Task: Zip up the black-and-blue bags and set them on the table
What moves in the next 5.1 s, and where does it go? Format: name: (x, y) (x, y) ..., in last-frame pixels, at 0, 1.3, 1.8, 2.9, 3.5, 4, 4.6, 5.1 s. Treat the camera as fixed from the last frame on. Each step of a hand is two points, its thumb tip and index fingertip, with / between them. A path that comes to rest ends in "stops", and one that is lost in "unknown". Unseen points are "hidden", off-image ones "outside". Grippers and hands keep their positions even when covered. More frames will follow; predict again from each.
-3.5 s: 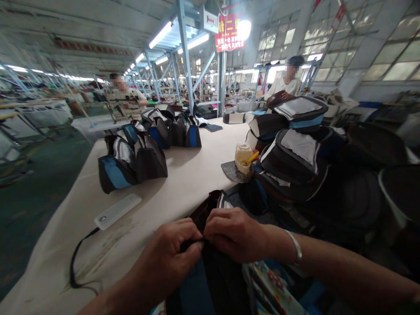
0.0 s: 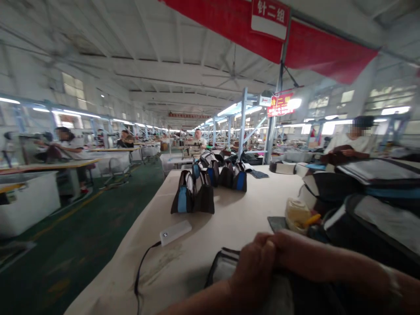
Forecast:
black bag with light blue stripe: (253, 289) (276, 305) (273, 309) (272, 314) outside outside outside (251, 301)
left hand: (276, 255)/(274, 247) (284, 286)/(274, 287) (273, 278)/(275, 292) (262, 274)/(264, 281) (272, 286)/(270, 296) (287, 300)/(269, 311) (269, 276)/(268, 285) (252, 281)/(249, 280)
right hand: (262, 255)/(260, 266) (289, 289)/(285, 284) (283, 285)/(283, 283) (281, 291)/(278, 287) (284, 292)/(280, 289) outside (286, 286)/(288, 283) (273, 306)/(272, 286)

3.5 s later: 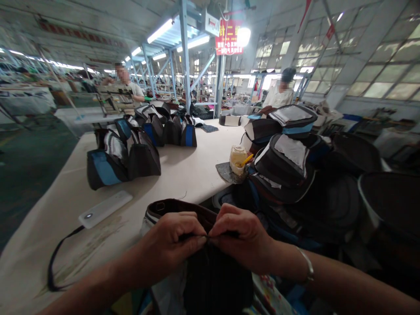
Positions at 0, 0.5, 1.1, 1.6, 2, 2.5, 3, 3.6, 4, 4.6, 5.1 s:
black bag with light blue stripe: (203, 271) (199, 280) (217, 269) (170, 284) (183, 295) (185, 280) (184, 280) (183, 280) (184, 281) (181, 282) (182, 277)
left hand: (204, 241)/(202, 250) (217, 249)/(200, 264) (202, 234)/(199, 244) (172, 261)/(174, 254) (194, 267)/(193, 269) (197, 249)/(189, 255) (190, 246)/(186, 254) (186, 246)/(182, 256) (187, 247)/(184, 258) (186, 243)/(184, 254) (189, 243)/(181, 255)
right hand: (215, 242)/(212, 241) (223, 260)/(224, 264) (217, 237)/(219, 234) (198, 275)/(200, 249) (211, 273)/(208, 257) (201, 252)/(202, 241) (204, 245)/(202, 247) (202, 230)/(199, 226) (201, 246)/(197, 244) (200, 244)/(192, 242) (201, 232)/(198, 234)

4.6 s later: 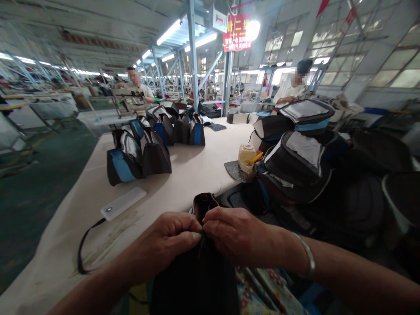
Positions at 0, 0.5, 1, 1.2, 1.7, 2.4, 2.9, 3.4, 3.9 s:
black bag with light blue stripe: (197, 271) (197, 267) (195, 266) (197, 267) (197, 269) (200, 257) (203, 241) (204, 239) (200, 282)
left hand: (200, 236)/(198, 246) (203, 236)/(196, 247) (201, 232)/(196, 242) (203, 233)/(196, 244) (202, 241)/(198, 248) (195, 239)/(197, 247) (192, 238)/(200, 239) (190, 246)/(199, 253) (208, 245)/(198, 259)
right hand: (213, 238)/(205, 235) (214, 227)/(211, 228) (207, 239)/(209, 229) (206, 248)/(209, 232) (208, 246)/(208, 234) (214, 238)/(208, 233) (216, 236)/(211, 233) (210, 251)/(218, 253) (224, 242)/(216, 238)

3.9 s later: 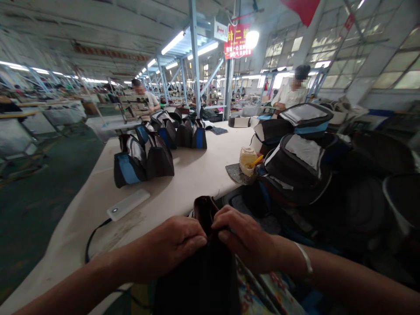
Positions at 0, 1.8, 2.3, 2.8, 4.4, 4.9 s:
black bag with light blue stripe: (199, 271) (318, 223) (369, 160) (355, 171) stops
black bag with royal blue stripe: (199, 136) (199, 136) (199, 136) (199, 136) (191, 153) (200, 163)
black bag with gray lining: (185, 134) (185, 134) (185, 134) (185, 134) (177, 154) (183, 161)
left hand: (207, 240)/(198, 253) (269, 178)/(261, 156) unknown
right hand: (221, 237)/(214, 233) (395, 203)/(361, 207) (361, 188)/(356, 176) unknown

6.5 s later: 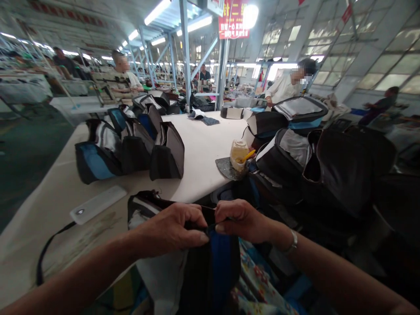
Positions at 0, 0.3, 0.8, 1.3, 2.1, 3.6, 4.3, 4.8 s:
black bag with royal blue stripe: (194, 258) (199, 262) (204, 288) outside hidden hidden hidden hidden
left hand: (207, 241)/(203, 240) (212, 237)/(211, 243) (209, 244)/(206, 254) (217, 258)/(199, 269) (193, 255)/(193, 271) (183, 248)/(177, 256) (171, 238)/(167, 257) (166, 251)/(159, 271)
right hand: (217, 233)/(222, 233) (218, 251)/(219, 225) (219, 243)/(218, 241) (226, 266)/(221, 271) (216, 256)/(223, 254) (187, 260)/(197, 253) (190, 244)/(188, 242) (187, 266)/(171, 267)

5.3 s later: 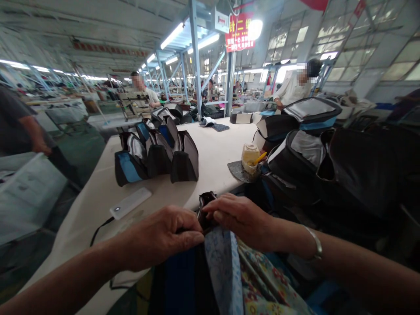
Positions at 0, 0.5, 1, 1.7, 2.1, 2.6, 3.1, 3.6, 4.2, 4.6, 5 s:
black bag with royal blue stripe: (196, 267) (201, 263) (197, 267) (200, 254) (201, 255) (200, 256) (199, 263) (203, 267) (205, 266) (203, 261) (205, 260)
left hand: (206, 239)/(192, 251) (203, 219)/(199, 239) (199, 222)/(195, 238) (204, 208)/(200, 229) (203, 230)/(197, 236) (208, 231)/(205, 237) (211, 225)/(200, 246) (213, 244)/(199, 256) (213, 239)/(207, 237) (204, 227)/(192, 242) (206, 230)/(193, 238)
right hand: (216, 221)/(207, 219) (211, 235)/(226, 237) (205, 235)/(222, 236) (213, 208)/(217, 219) (211, 222)/(217, 226) (213, 228)/(213, 225) (218, 247)/(218, 249) (218, 240)/(226, 246) (213, 242)/(237, 239) (215, 242)/(234, 242) (212, 235)/(231, 237)

